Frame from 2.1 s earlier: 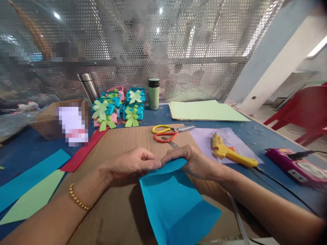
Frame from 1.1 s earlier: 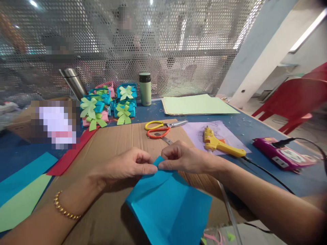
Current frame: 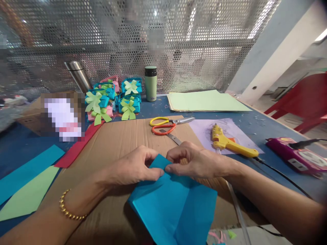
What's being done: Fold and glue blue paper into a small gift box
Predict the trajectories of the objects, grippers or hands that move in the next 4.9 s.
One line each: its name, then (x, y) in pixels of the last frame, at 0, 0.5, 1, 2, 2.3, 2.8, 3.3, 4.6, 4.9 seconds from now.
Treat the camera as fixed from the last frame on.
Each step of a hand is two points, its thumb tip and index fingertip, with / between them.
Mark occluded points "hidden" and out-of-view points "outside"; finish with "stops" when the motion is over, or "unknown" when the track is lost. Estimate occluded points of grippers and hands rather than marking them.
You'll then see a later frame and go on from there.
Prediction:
folded blue paper box: (173, 203) (177, 203) (174, 194) (168, 195) (166, 191) (164, 181) (164, 187) (162, 200) (160, 201)
left hand: (165, 174)/(159, 176) (167, 177)/(159, 176) (167, 165)/(167, 170) (163, 150)/(160, 159) (160, 138)/(160, 146) (161, 147)/(155, 146) (165, 155)/(162, 158) (159, 169)/(152, 171) (158, 168)/(153, 172)
right hand: (167, 170)/(180, 173) (169, 174)/(182, 172) (170, 151)/(185, 163) (167, 159)/(173, 162) (168, 155)/(176, 160) (171, 149)/(176, 154) (169, 150)/(169, 151) (165, 162)/(175, 175) (167, 160)/(173, 172)

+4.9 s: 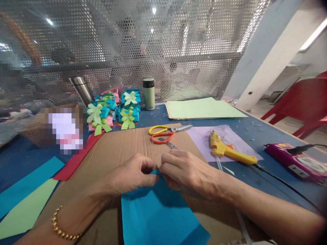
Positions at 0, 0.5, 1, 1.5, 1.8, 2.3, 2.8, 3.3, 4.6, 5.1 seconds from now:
right hand: (165, 170)/(171, 182) (173, 172)/(169, 179) (170, 168)/(167, 172) (165, 169)/(165, 173) (162, 171)/(167, 180) (163, 170)/(167, 177) (171, 161)/(169, 169) (162, 169)/(167, 178) (163, 168)/(164, 174) (160, 177)/(167, 184)

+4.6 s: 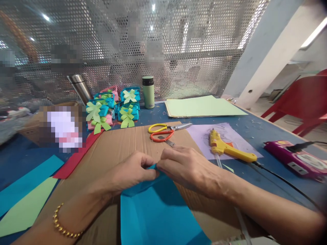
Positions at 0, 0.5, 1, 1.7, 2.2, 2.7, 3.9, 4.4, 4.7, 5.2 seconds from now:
folded blue paper box: (156, 213) (158, 215) (157, 213) (161, 210) (160, 219) (166, 216) (163, 216) (161, 213) (161, 215) (161, 215)
left hand: (158, 176)/(153, 179) (155, 179)/(155, 180) (159, 179)/(158, 181) (160, 176)/(160, 175) (162, 180)/(162, 174) (158, 182)/(165, 166) (160, 186)/(172, 164) (162, 181)/(170, 160) (163, 186)/(174, 164) (162, 185)/(173, 163)
right hand: (163, 166)/(164, 172) (160, 175)/(167, 182) (168, 156)/(169, 165) (172, 146)/(171, 152) (233, 186)/(265, 207) (256, 197)/(239, 193) (171, 183)/(171, 189) (168, 180)/(164, 183) (168, 184)/(169, 188) (169, 181)/(166, 184)

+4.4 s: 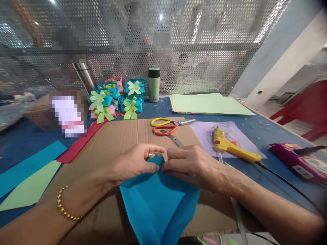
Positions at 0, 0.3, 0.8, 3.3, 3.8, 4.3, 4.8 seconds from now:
right hand: (168, 172)/(165, 174) (168, 176)/(169, 180) (169, 173)/(166, 175) (172, 176)/(172, 182) (175, 174)/(174, 179) (179, 176)/(180, 179) (171, 172)/(165, 176)

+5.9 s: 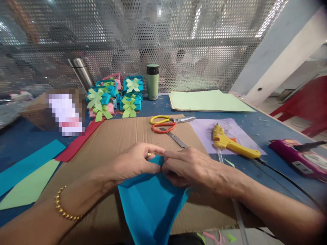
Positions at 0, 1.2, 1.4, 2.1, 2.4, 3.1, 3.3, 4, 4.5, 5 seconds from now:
folded blue paper box: (153, 201) (155, 199) (156, 199) (158, 202) (155, 204) (160, 190) (160, 168) (165, 173) (166, 174) (163, 170)
left hand: (165, 174)/(172, 155) (161, 167)/(165, 151) (162, 168)/(167, 151) (163, 171)/(172, 155) (163, 176)/(173, 157) (156, 155)/(159, 142) (151, 143)/(152, 132) (158, 145)/(156, 139) (156, 148)/(157, 140) (150, 144)/(154, 137)
right hand: (171, 172)/(175, 181) (177, 156)/(181, 158) (172, 161)/(169, 162) (168, 173)/(170, 178) (169, 176)/(179, 186) (179, 160)/(179, 165) (179, 143)/(179, 149) (163, 147)/(166, 154) (161, 152)/(162, 158) (166, 160)/(168, 170)

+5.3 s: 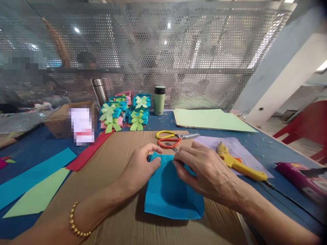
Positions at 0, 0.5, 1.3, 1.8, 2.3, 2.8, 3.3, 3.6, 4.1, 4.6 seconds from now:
folded blue paper box: (173, 189) (171, 195) (176, 198) (176, 204) (181, 206) (181, 205) (182, 201) (182, 204) (181, 206) (173, 189)
left hand: (160, 159)/(162, 154) (164, 162)/(166, 155) (167, 165)/(169, 159) (168, 167)/(171, 160) (170, 172)/(173, 164) (169, 172)/(171, 162) (166, 168)/(169, 159) (169, 171)/(171, 161) (173, 173)/(173, 165) (166, 167)/(167, 159)
right hand: (177, 161)/(179, 169) (174, 172)/(177, 180) (172, 169)/(172, 176) (169, 170)/(168, 175) (176, 175)/(175, 183) (173, 175)/(178, 185) (176, 171)/(177, 180) (172, 176)/(169, 180) (171, 175)/(175, 186) (170, 182)/(177, 196)

